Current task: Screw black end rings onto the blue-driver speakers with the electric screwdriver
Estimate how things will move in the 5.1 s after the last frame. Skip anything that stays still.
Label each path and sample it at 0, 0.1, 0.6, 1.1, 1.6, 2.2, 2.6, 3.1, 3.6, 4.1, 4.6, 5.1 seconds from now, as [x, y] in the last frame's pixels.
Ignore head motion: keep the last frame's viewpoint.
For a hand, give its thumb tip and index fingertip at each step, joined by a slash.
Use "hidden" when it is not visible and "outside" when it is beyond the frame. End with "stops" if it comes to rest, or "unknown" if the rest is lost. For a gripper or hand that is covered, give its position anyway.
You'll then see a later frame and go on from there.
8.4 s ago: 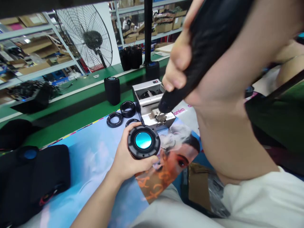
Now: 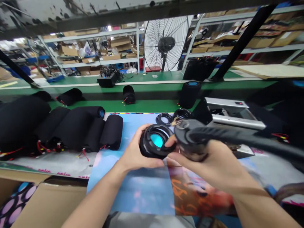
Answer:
black electric screwdriver: hidden [192, 138] [203, 135] [186, 131] [196, 130] [184, 131] [188, 133] [184, 135] [178, 137] outside outside hidden
black speaker with blue driver: [156, 142] [156, 142] [159, 139] [158, 141] [158, 140] [158, 140] [158, 141] [157, 142] [157, 143] [189, 141] [217, 146] [216, 147]
black plastic end ring: hidden [159, 136] [161, 135] [158, 141] [160, 140] [158, 140] [158, 141] [158, 141] [157, 142] [192, 140] [222, 145] [219, 146]
left hand: [167, 165]/[153, 126] [169, 164]/[152, 124] [173, 155]/[153, 123] [178, 167]/[155, 126] [172, 162]/[155, 125] [175, 165]/[153, 123] [176, 166]/[155, 126] [176, 166]/[156, 127] [175, 167]/[155, 126] [205, 156]/[185, 126] [239, 169]/[212, 129] [240, 170]/[213, 130]

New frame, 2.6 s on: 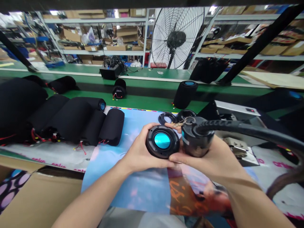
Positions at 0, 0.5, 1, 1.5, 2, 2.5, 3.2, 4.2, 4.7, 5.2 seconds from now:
black electric screwdriver: [196, 137] [191, 138] [184, 140] hidden outside hidden hidden hidden hidden hidden
black speaker with blue driver: [162, 142] [162, 142] [161, 144] [196, 145] [226, 154] [225, 154] [223, 154] [221, 153] [209, 152] [218, 153]
black plastic end ring: [162, 141] [162, 142] [161, 143] [196, 145] [226, 153] [225, 153] [223, 153] [221, 152] [208, 150] [219, 152]
left hand: [180, 170]/[159, 126] [180, 171]/[161, 126] [179, 172]/[160, 125] [213, 163]/[192, 128] [249, 181]/[221, 135] [251, 182]/[222, 136] [246, 182]/[221, 136] [245, 180]/[219, 135] [243, 181]/[218, 140] [248, 182]/[218, 138]
right hand: [167, 152]/[171, 132] [169, 153]/[172, 135] [168, 156]/[171, 140] unknown

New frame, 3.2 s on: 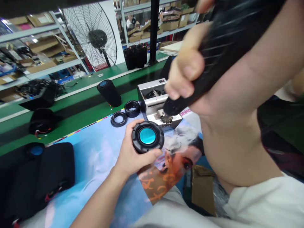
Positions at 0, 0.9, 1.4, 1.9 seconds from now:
black plastic end ring: [147, 137] [148, 136] [141, 139] [146, 137]

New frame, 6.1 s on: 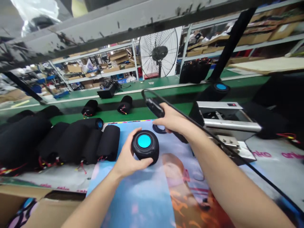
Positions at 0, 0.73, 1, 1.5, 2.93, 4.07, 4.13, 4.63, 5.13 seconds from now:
black electric screwdriver: hidden [171, 124] [152, 143] hidden [160, 142] hidden hidden outside hidden
black speaker with blue driver: [145, 146] [144, 148] [143, 160] [143, 163] [143, 155] [170, 156] [180, 156] [200, 157] [201, 160]
black plastic end ring: hidden [155, 121] hidden hidden [144, 154] [170, 156] [180, 155] [200, 156] [202, 159]
left hand: [154, 158]/[140, 129] [149, 164]/[147, 130] [148, 165]/[151, 136] [152, 174]/[154, 141] [155, 190]/[143, 132] [183, 172]/[169, 139] [195, 173]/[178, 137] [222, 178]/[197, 139] [224, 185]/[200, 143]

